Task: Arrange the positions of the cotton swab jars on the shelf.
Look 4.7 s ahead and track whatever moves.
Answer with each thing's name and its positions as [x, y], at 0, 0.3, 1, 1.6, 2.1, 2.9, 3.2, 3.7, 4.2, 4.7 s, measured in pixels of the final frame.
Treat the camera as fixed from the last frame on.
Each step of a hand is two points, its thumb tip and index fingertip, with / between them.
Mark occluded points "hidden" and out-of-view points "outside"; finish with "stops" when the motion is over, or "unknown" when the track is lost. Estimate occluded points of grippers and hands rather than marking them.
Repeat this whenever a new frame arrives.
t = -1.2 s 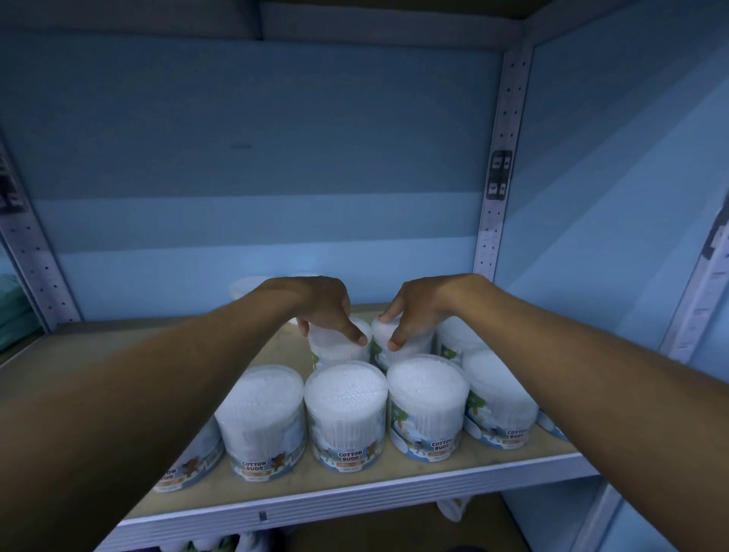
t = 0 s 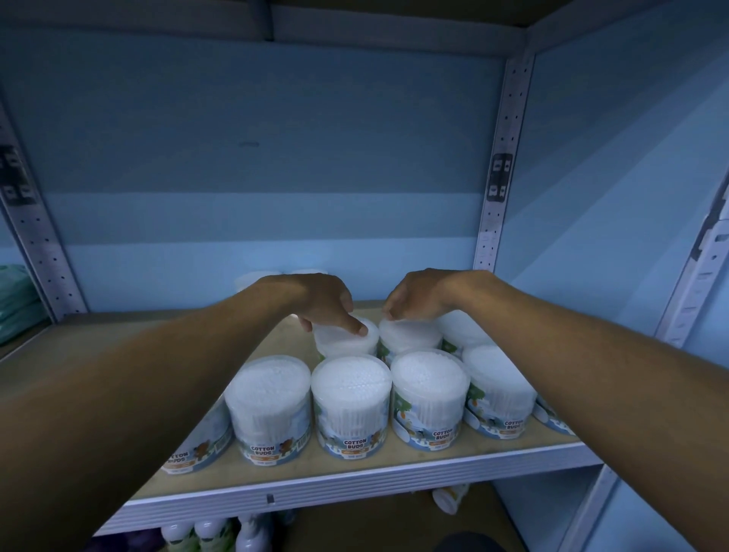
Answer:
cotton swab jar with blue label: [255, 283] [255, 283] [251, 293] [253, 293] [242, 300] [204, 331] [198, 328] [195, 327] [194, 329] [184, 330]
cotton swab jar with blue label: [308, 273] [308, 273] [294, 293] [295, 294] [290, 303] [273, 330] [271, 328] [269, 328] [263, 327] [254, 326]
left hand: [368, 332]/[350, 314] [319, 310]/[311, 291] [269, 292]/[267, 265] [268, 303]/[275, 269] [268, 305]/[272, 275] [251, 327]/[258, 294] [251, 331]/[258, 287] [256, 329]/[242, 301] [238, 333]/[248, 292] [244, 329]/[235, 291]
right hand: [385, 312]/[382, 312] [356, 304]/[352, 296] [287, 293]/[293, 259] [293, 292]/[289, 266] [284, 299]/[287, 273] [272, 323]/[272, 299] [266, 321]/[277, 291] [267, 325]/[287, 299] [263, 320]/[287, 296] [263, 322]/[271, 299]

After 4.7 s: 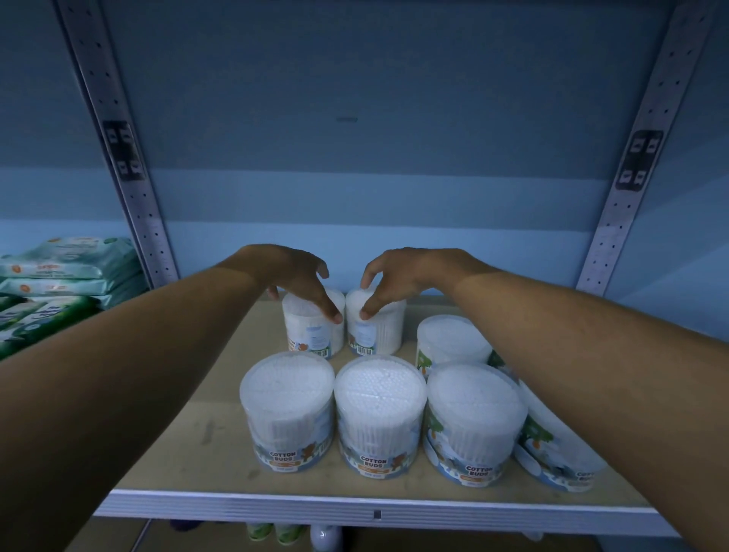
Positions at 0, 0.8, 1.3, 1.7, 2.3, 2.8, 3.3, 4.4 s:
cotton swab jar with blue label: [375, 324] [380, 325] [379, 325] [379, 324] [379, 324] [383, 331] [382, 337] [380, 338]
left hand: [339, 320]/[324, 277] [342, 323]/[321, 293] [341, 324]/[317, 297] [332, 322]/[324, 286] [338, 319]/[320, 290] [341, 332]/[316, 301] [338, 332]/[312, 313] [329, 335]/[303, 307]
right hand: [362, 315]/[365, 289] [360, 316]/[380, 291] [376, 320]/[367, 292] [362, 316]/[372, 291] [369, 316]/[360, 288] [366, 331]/[361, 300] [364, 339]/[361, 309] [361, 330]/[360, 299]

